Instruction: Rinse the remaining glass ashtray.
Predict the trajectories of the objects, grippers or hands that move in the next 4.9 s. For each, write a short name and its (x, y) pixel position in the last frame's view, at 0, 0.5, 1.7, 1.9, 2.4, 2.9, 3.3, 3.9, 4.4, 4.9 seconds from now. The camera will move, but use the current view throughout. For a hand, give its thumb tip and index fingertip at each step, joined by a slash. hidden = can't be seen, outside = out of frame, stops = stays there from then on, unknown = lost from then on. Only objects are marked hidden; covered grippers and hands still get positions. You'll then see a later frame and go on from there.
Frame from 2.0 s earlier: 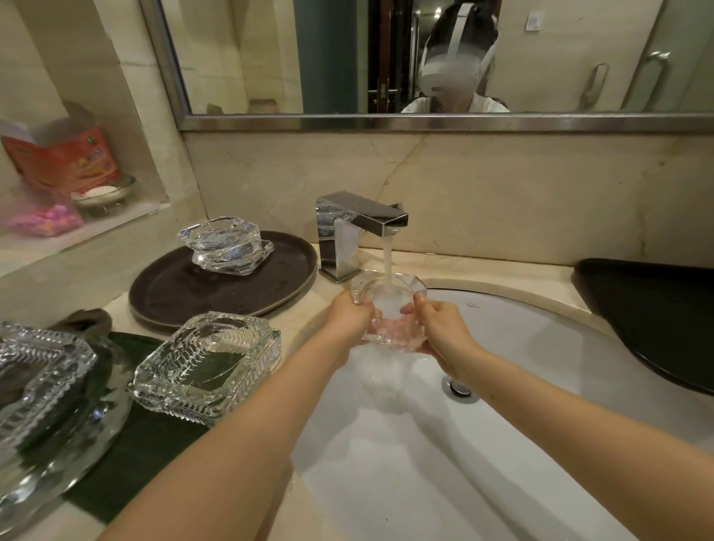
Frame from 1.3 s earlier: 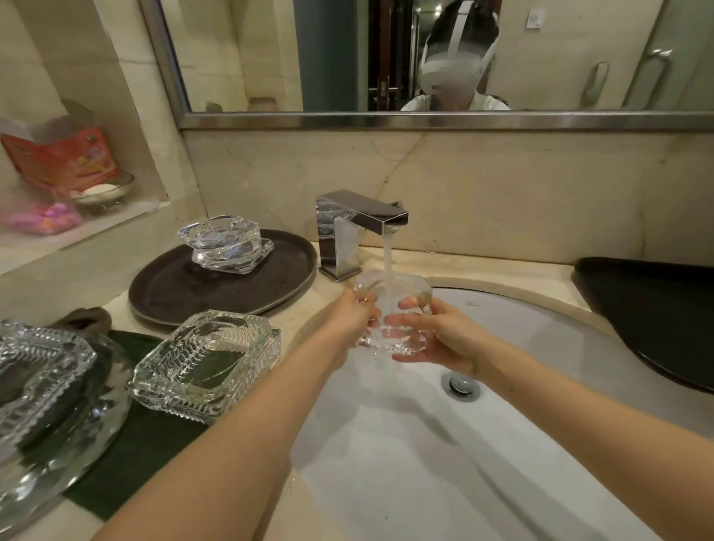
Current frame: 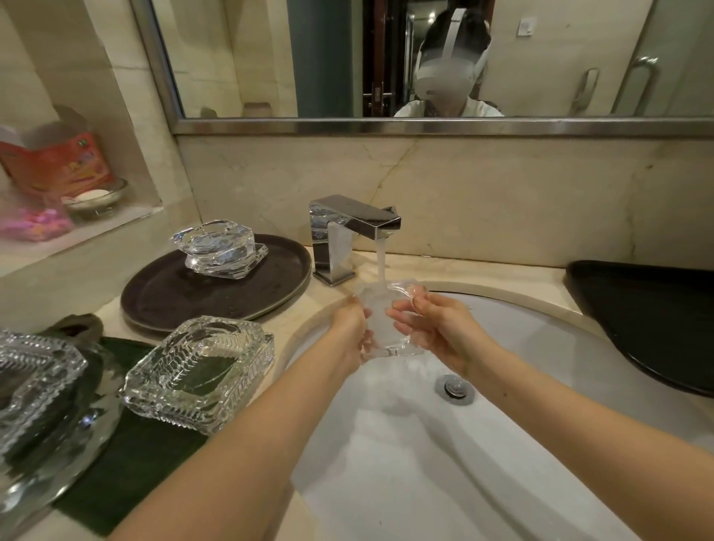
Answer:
clear octagonal glass ashtray: (392, 319) (382, 319) (389, 327) (394, 324) (278, 280) (190, 343) (197, 340) stops
clear octagonal glass ashtray: (212, 235) (212, 235) (212, 235) (212, 235) (212, 235) (212, 235) (212, 235) (215, 237) (215, 220) (314, 229)
left hand: (358, 299)/(377, 316) (372, 306)/(385, 316) (376, 315)/(394, 296) (373, 318)/(384, 301) (267, 265)/(237, 239) (189, 324)/(177, 321) (198, 309)/(187, 308) (181, 235)/(169, 241) (186, 226)/(187, 228) (295, 216)/(294, 242)
right hand: (410, 299)/(399, 299) (375, 347)/(360, 317) (398, 340)/(395, 329) (412, 326)/(406, 317) (320, 256)/(324, 230) (233, 325)/(248, 304) (230, 307)/(255, 301) (263, 237)/(255, 240) (245, 211)/(248, 212) (363, 223)/(345, 226)

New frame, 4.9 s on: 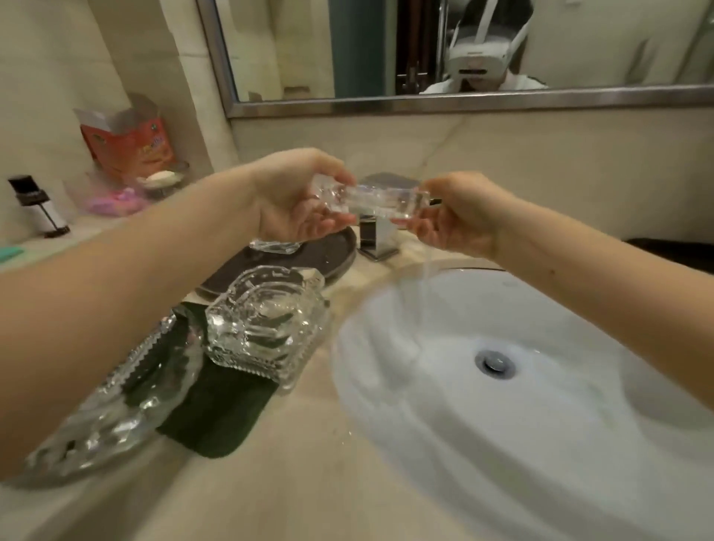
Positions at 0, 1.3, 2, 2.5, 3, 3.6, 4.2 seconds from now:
clear octagonal glass ashtray: (371, 200) (431, 301) (441, 305) (433, 300) (434, 303) (434, 293) (435, 304)
left hand: (357, 186)/(355, 212) (410, 299)/(416, 293) (428, 286)/(419, 281) (417, 281)/(415, 284) (420, 285)/(418, 286) (415, 264)/(431, 286) (425, 271)/(445, 277)
right hand: (417, 195)/(400, 198) (437, 349)/(420, 317) (450, 301)/(458, 275) (444, 278)/(434, 275) (438, 265)/(436, 273) (464, 289)/(449, 278) (436, 264)/(437, 269)

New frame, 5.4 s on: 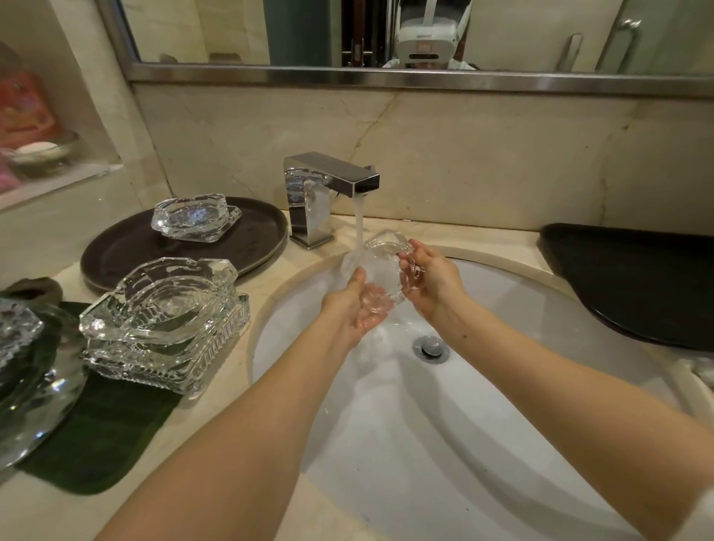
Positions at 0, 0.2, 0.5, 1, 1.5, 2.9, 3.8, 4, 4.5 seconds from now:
clear octagonal glass ashtray: (379, 269) (375, 279) (373, 278) (375, 285) (360, 303) (368, 293) (374, 298) (374, 285) (379, 287)
left hand: (365, 270)/(377, 287) (361, 271)/(359, 289) (358, 264)/(359, 280) (352, 274)/(366, 298) (346, 261)/(372, 284) (350, 291)/(351, 282) (368, 269)/(345, 286) (342, 260)/(340, 275) (377, 283)/(360, 287)
right hand: (411, 255)/(403, 241) (397, 279)/(386, 261) (397, 262)/(387, 266) (393, 279)/(383, 286) (369, 313)/(355, 299) (387, 296)/(383, 276) (378, 300)/(381, 277) (379, 282)/(379, 281) (386, 284)/(392, 293)

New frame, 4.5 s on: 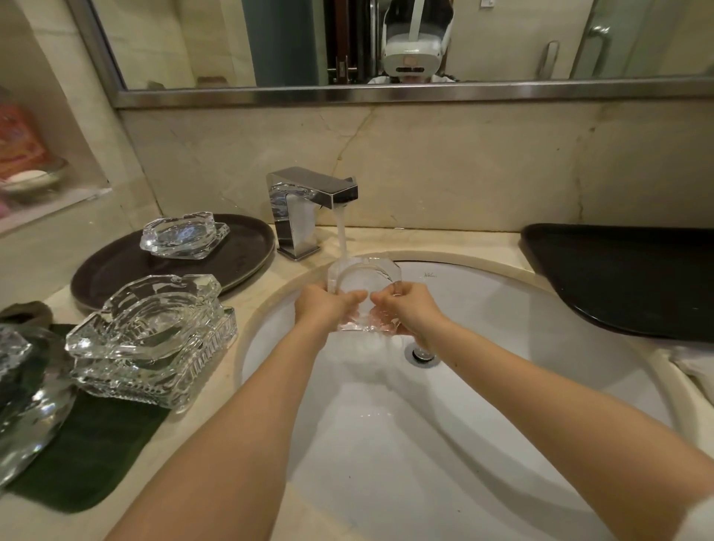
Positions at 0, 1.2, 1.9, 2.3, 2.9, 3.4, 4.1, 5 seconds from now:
clear octagonal glass ashtray: (365, 294) (372, 273) (341, 296) (251, 402) (126, 456) (109, 466) stops
clear octagonal glass ashtray: (180, 233) (180, 233) (180, 233) (180, 233) (180, 233) (180, 233) (181, 233) (262, 223)
left hand: (364, 290)/(347, 295) (336, 287)/(353, 270) (301, 292)/(305, 284) (198, 394)/(203, 354) (60, 454)/(49, 434) (57, 321)/(71, 320) (157, 231)/(147, 238) (222, 240)/(240, 228)
right hand: (372, 291)/(378, 299) (408, 278)/(391, 268) (379, 302)/(366, 272) (272, 392)/(283, 399) (137, 469)/(158, 460) (196, 332)/(199, 330) (206, 220)/(215, 228) (290, 216)/(292, 208)

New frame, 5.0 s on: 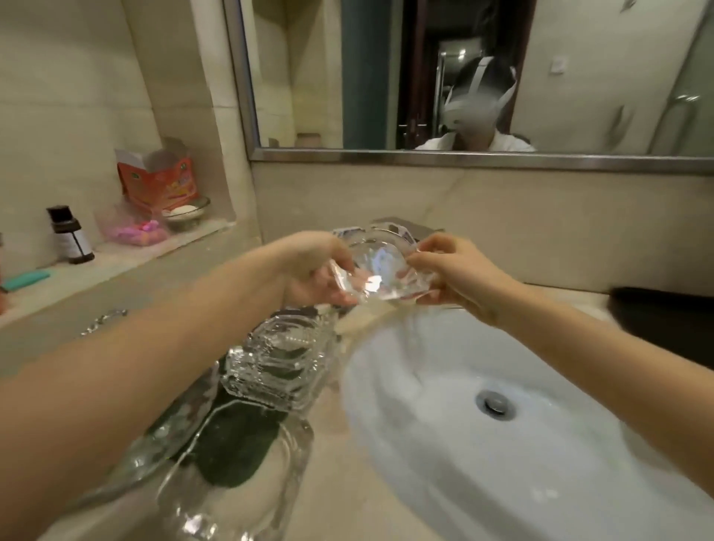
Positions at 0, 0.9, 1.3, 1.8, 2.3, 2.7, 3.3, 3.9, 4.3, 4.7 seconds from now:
clear octagonal glass ashtray: (379, 265) (438, 334) (437, 335) (442, 335) (449, 346) (453, 336) (444, 334) (450, 360) (453, 342) (458, 345)
left hand: (348, 277)/(359, 267) (406, 327)/(416, 321) (431, 330)/(410, 325) (418, 314)/(413, 314) (425, 314)/(421, 321) (419, 309)/(431, 307) (434, 329)/(430, 317) (449, 335)/(438, 330) (439, 332)/(442, 314) (434, 312)/(442, 316)
right hand: (405, 261)/(405, 255) (471, 335)/(463, 313) (460, 343)/(453, 323) (468, 339)/(459, 320) (476, 344)/(462, 325) (480, 336)/(469, 324) (458, 346)/(450, 337) (463, 336)/(452, 322) (472, 345)/(465, 332) (470, 349)/(469, 335)

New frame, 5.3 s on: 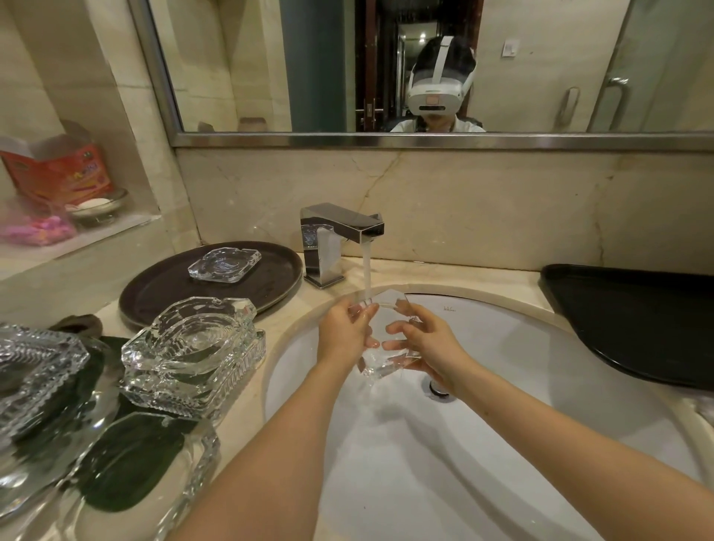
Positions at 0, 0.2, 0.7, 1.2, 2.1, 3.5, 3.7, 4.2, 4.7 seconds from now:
clear octagonal glass ashtray: (386, 332) (393, 331) (376, 339) (391, 332) (396, 321) (375, 322) (359, 322) (370, 320) (380, 319)
left hand: (370, 301)/(365, 307) (372, 301)/(378, 307) (353, 304)/(361, 312) (376, 303)/(383, 303) (379, 307)/(375, 291) (353, 286)/(395, 316) (356, 292)/(377, 307) (363, 297)/(381, 307) (354, 291)/(378, 300)
right hand: (398, 324)/(391, 305) (407, 319)/(400, 300) (391, 331)/(386, 319) (405, 327)/(400, 306) (403, 333)/(402, 310) (403, 320)/(388, 297) (377, 342)/(365, 316) (353, 338)/(360, 298) (402, 310)/(385, 312)

